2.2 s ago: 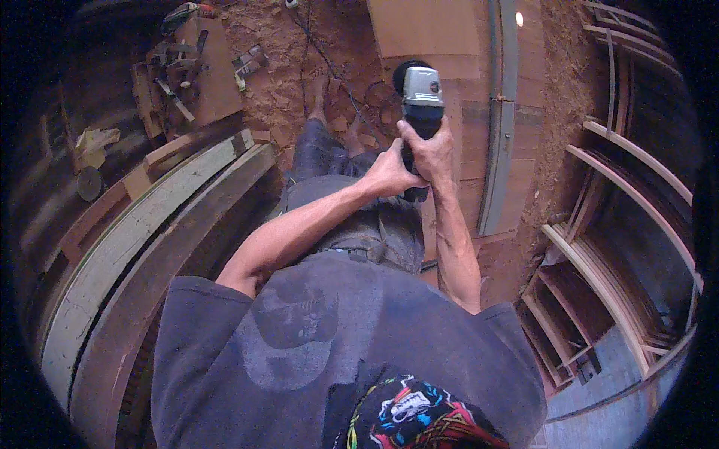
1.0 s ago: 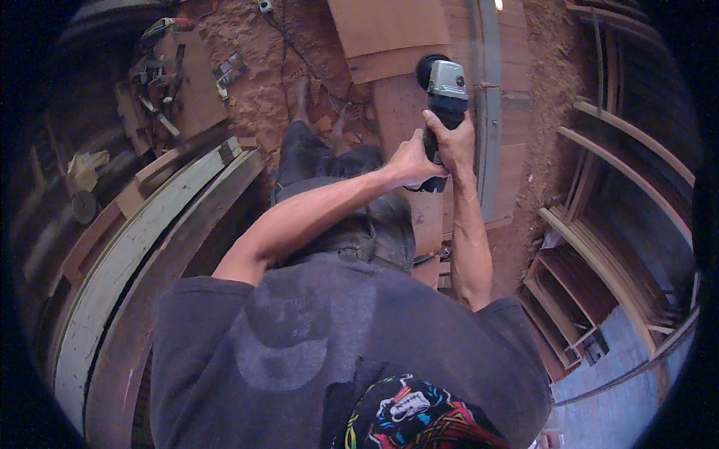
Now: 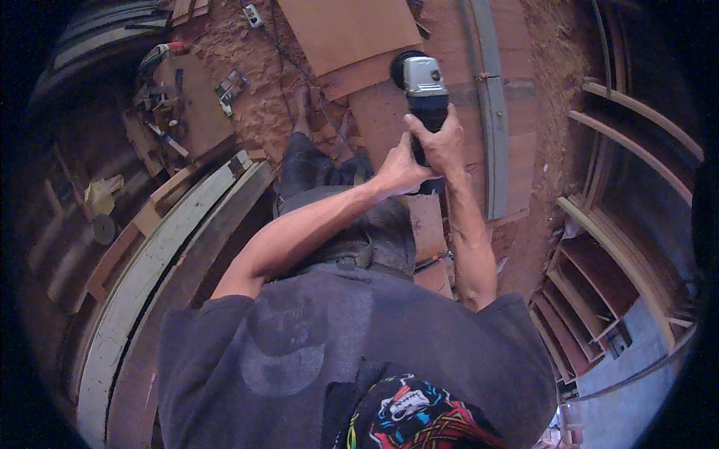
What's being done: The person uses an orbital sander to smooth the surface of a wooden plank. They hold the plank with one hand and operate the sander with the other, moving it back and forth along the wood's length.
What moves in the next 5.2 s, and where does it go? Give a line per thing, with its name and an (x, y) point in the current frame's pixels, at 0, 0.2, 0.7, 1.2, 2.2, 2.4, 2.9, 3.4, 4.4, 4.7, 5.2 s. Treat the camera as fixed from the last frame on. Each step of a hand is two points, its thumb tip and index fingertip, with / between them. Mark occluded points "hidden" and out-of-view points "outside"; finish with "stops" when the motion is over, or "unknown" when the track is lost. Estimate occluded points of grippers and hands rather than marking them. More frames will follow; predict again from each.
handheld power sander with silver head: (427, 109) (438, 104) (433, 103) (441, 104) (407, 116) (449, 106) (433, 105) (368, 124) (428, 109) (365, 121) (398, 110)
left hand: (443, 174)/(419, 137) (449, 169)/(423, 133) (448, 169)/(423, 132) (447, 171)/(423, 132) (427, 179)/(406, 140) (450, 172)/(429, 132) (443, 171)/(423, 130) (400, 183)/(382, 147) (432, 175)/(413, 137) (399, 180)/(379, 144) (423, 173)/(399, 134)
right hand: (406, 119)/(432, 109) (416, 110)/(439, 104) (415, 109)/(437, 102) (421, 108)/(439, 103) (392, 126)/(420, 109) (426, 112)/(448, 105) (412, 114)/(436, 105) (349, 141)/(378, 114) (400, 118)/(426, 111) (346, 138)/(375, 115) (374, 123)/(405, 107)

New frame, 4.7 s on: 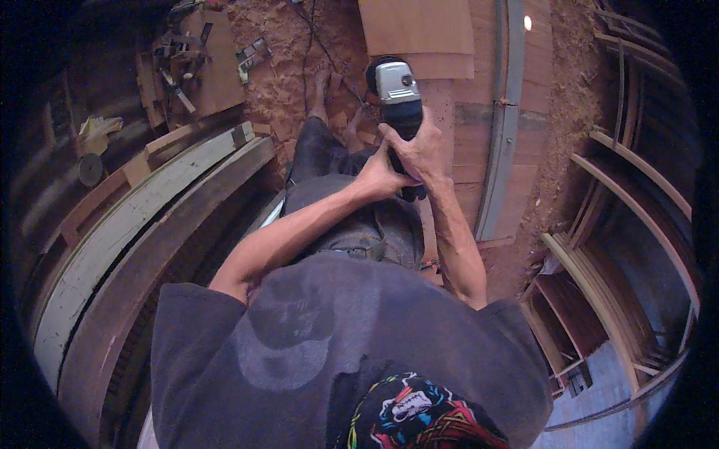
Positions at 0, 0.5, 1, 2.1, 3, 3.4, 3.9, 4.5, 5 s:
handheld power sander with silver head: (401, 116) (436, 112) (463, 116) (450, 122) (499, 195) (501, 192) (505, 192) stops
wide wooden plank with tenon ends: (418, 27) (418, 27) (418, 27) (418, 27) outside outside outside outside outside
left hand: (421, 181)/(405, 141) (447, 179)/(428, 137) (462, 180)/(445, 138) (458, 184)/(443, 144) outside/(358, 2) (323, 26)/(293, 16) outside (465, 1)/outside outside
right hand: (383, 127)/(413, 112) (414, 119)/(443, 112) (442, 118)/(466, 116) (435, 127)/(459, 121) (514, 186)/(505, 182) (520, 186)/(508, 181) (523, 187)/(511, 181) (524, 198)/(511, 189) (526, 201)/(510, 190)

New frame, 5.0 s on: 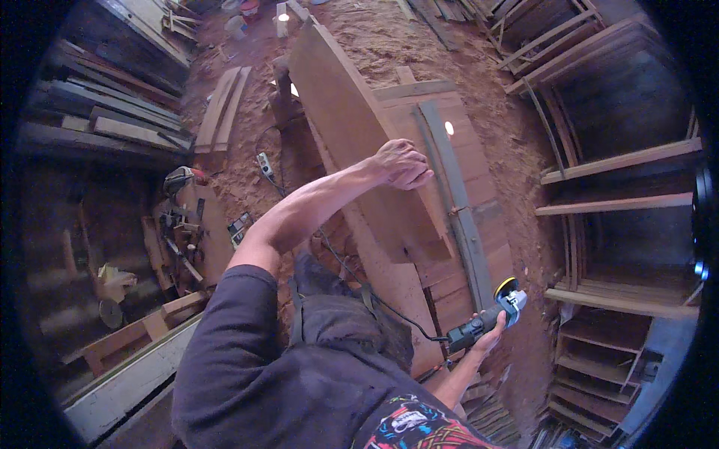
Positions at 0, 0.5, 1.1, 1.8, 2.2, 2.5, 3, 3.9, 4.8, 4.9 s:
handheld power sander with silver head: (489, 319) (488, 330) (486, 309) (484, 299) (486, 299) (481, 300) (480, 299) (458, 334) (433, 336) (428, 339)
wide wooden plank with tenon ends: (365, 140) (369, 147) (372, 163) (385, 169) (385, 169) (385, 169) (385, 169) (361, 116) (378, 108) (383, 110)
left hand: (429, 175)/(414, 174) (415, 177)/(409, 175) (383, 241)/(383, 214) (374, 245)/(357, 236) (374, 248)/(359, 240) (448, 354)/(469, 336) (439, 350)/(461, 332) (342, 111)/(337, 115) (390, 73)/(378, 77) (394, 67)/(388, 79)
right hand: (506, 314)/(492, 311) (504, 322)/(492, 319) (498, 300)/(492, 295) (486, 292)/(485, 287) (487, 292)/(487, 286) (499, 283)/(481, 284) (500, 286)/(479, 285) (486, 332)/(462, 324) (465, 344)/(445, 326) (461, 346)/(442, 328)

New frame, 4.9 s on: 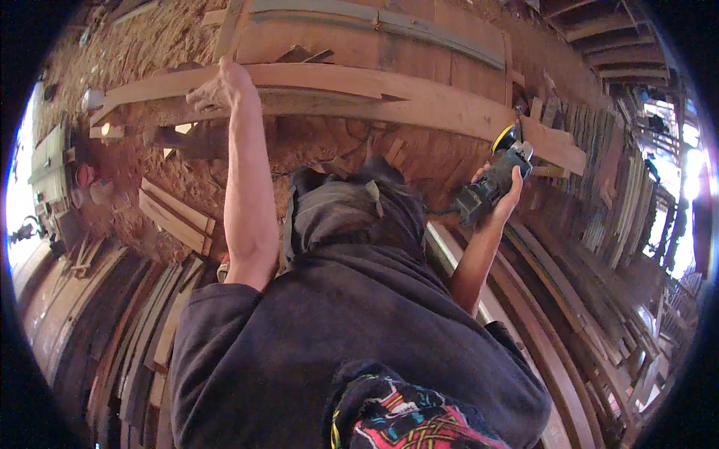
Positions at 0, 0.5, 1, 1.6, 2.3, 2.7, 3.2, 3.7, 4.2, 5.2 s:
handheld power sander with silver head: (494, 181) (490, 181) (492, 183) (499, 184) (499, 185) (500, 185) (495, 183) (498, 184) (503, 189) (455, 94)
wide wooden plank with tenon ends: (256, 79) (234, 83) (232, 117) (245, 160) (253, 171) (254, 198) (239, 185) (241, 119) (259, 85) (269, 94)
left hand: (219, 56)/(226, 63) (203, 61)/(187, 79) (186, 107)/(192, 110) (200, 177)/(210, 167) (204, 171)/(211, 158) (181, 182)/(182, 171) (173, 188)/(176, 185) (184, 168)/(189, 147) (215, 98)/(224, 110) (451, 161)/(459, 128)
right hand: (519, 166)/(493, 162) (514, 167)/(490, 163) (515, 168)/(491, 164) (520, 166)/(499, 166) (519, 169)/(499, 167) (519, 169)/(498, 168) (519, 169)/(498, 164) (518, 168)/(495, 167) (524, 176)/(501, 173) (464, 67)/(444, 79)

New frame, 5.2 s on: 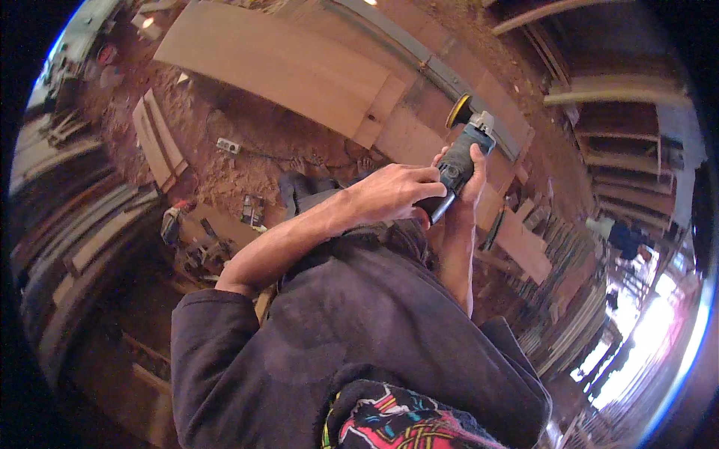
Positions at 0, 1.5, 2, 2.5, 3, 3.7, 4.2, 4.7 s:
handheld power sander with silver head: (457, 164) (412, 173) (409, 174) (414, 167) (444, 135) (410, 172) stops
left hand: (422, 220)/(444, 194) (346, 253)/(342, 256) (346, 246)/(342, 248) (344, 254)/(340, 256) (353, 239)/(344, 239) (419, 196)/(428, 184) (412, 197)/(423, 181) (415, 201)/(426, 187)
right hand: (478, 145)/(454, 147) (412, 193)/(414, 159) (406, 191)/(411, 162) (406, 186)/(415, 158) (428, 148)/(436, 132) (409, 193)/(415, 168) (406, 191)/(410, 169) (405, 190)/(409, 174)

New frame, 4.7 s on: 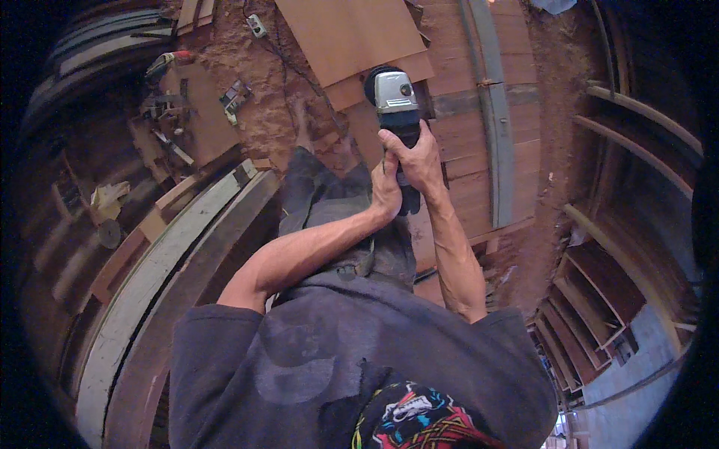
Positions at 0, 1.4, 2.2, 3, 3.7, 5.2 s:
handheld power sander with silver head: (400, 125) (422, 124) (390, 125) (406, 127) (422, 124) (369, 141)
left hand: (384, 153)/(406, 156) (407, 145)/(419, 157) (376, 154)/(396, 154) (392, 152)/(408, 158) (405, 145)/(417, 156) (358, 164)/(374, 171)
right hand: (381, 133)/(399, 126) (400, 126)/(413, 125) (370, 133)/(390, 127) (387, 135)/(405, 126) (401, 127)/(416, 123) (346, 148)/(367, 134)

